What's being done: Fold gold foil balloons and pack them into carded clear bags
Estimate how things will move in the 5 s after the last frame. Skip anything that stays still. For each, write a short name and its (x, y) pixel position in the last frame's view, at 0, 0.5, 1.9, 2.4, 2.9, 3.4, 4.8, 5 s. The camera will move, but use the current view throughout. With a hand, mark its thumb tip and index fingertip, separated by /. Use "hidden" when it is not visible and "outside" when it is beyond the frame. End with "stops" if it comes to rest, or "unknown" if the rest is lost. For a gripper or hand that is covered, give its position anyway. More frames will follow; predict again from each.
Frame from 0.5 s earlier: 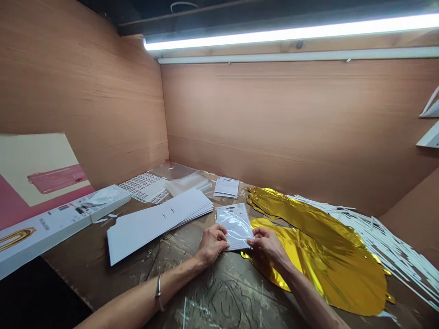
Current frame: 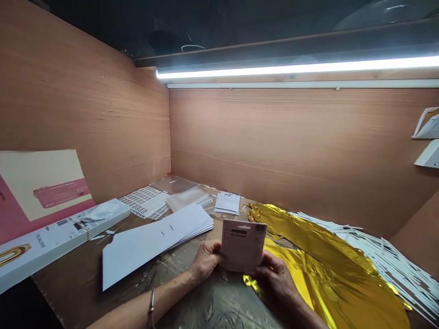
white carded packet in clear bag: (242, 246) (230, 200) (226, 200) stops
gold foil balloon: (329, 288) (329, 288) (330, 281) (334, 274) (334, 272) (336, 271) (259, 160) (266, 176)
left hand: (228, 259)/(230, 255) (222, 202)/(221, 200) (374, 307)/(363, 281) (357, 286)/(359, 286) (353, 274)/(355, 286) (338, 263)/(341, 273) (239, 128)/(245, 128) (252, 152)/(256, 157)
right hand: (257, 272)/(255, 269) (239, 204)/(241, 207) (378, 289)/(372, 285) (379, 277)/(376, 276) (374, 276)/(374, 282) (372, 269)/(380, 284) unknown

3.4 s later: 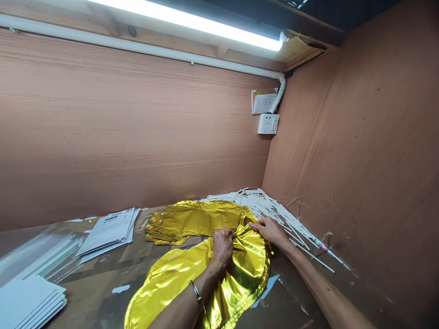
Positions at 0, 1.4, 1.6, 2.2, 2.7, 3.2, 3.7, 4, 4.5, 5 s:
gold foil balloon: (219, 260) outside hidden hidden hidden hidden hidden hidden hidden outside
left hand: (234, 233)/(237, 240) outside outside/(34, 169) (56, 247)/(68, 206) outside/(100, 287) (52, 297)/(70, 291) (107, 296)/(118, 297) (71, 282)/(82, 286) (54, 289)/(70, 275) (75, 278)/(82, 276)

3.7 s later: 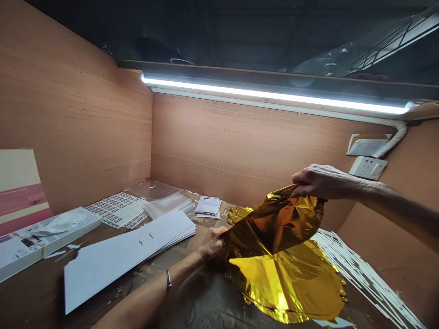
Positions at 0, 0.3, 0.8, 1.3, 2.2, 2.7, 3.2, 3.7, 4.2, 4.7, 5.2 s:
gold foil balloon: (274, 227) (270, 223) (249, 270) (244, 276) (239, 271) (236, 274) (233, 276) (237, 274) (247, 273) (249, 288) (235, 277)
left hand: (225, 236)/(228, 241) (214, 219)/(216, 224) (200, 219)/(203, 217) (201, 221)/(201, 222) (212, 216)/(214, 214) unknown
right hand: (293, 191)/(305, 193) (310, 196)/(319, 203) outside outside outside (274, 324)/(257, 280) (227, 295)/(220, 267) outside/(244, 304) outside/(248, 314) outside (245, 262)/(239, 257)

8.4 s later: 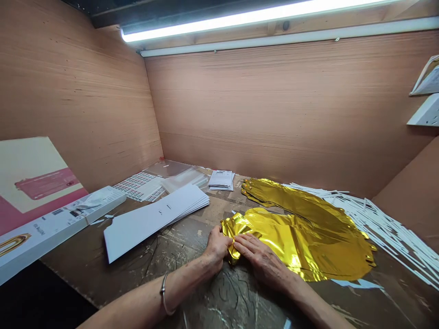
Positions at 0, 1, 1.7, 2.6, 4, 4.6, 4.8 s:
gold foil balloon: (237, 234) (236, 233) (241, 229) (243, 236) (235, 251) stops
left hand: (235, 241)/(230, 231) (219, 248)/(235, 233) (229, 238)/(233, 241) (227, 235)/(230, 228) (185, 234)/(180, 208) (159, 236)/(153, 226) (157, 235)/(148, 230)
right hand: (246, 254)/(231, 245) (243, 254)/(236, 253) (257, 246)/(252, 247) (248, 254)/(248, 251) (244, 239)/(249, 248) (244, 242)/(247, 250) (242, 241)/(246, 251)

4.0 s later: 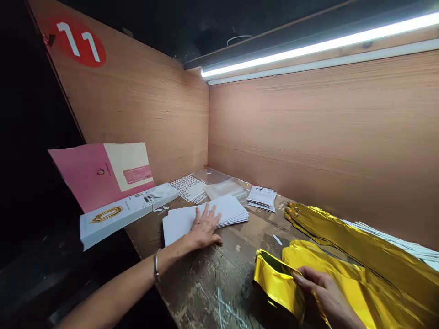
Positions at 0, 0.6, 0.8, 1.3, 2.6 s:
gold foil balloon: (280, 283) (280, 283) (280, 283) (323, 265) hidden
white folding printed card: (204, 217) (206, 215) (205, 215) (264, 260) (300, 288)
left hand: (225, 243)/(223, 217) (202, 237)/(198, 226) (202, 236)/(194, 228) (243, 261)/(250, 251) outside/(301, 278)
right hand: (293, 274)/(297, 286) (294, 277)/(297, 288) (292, 276)/(295, 289) (330, 260)/(329, 262) (316, 287)/(313, 293)

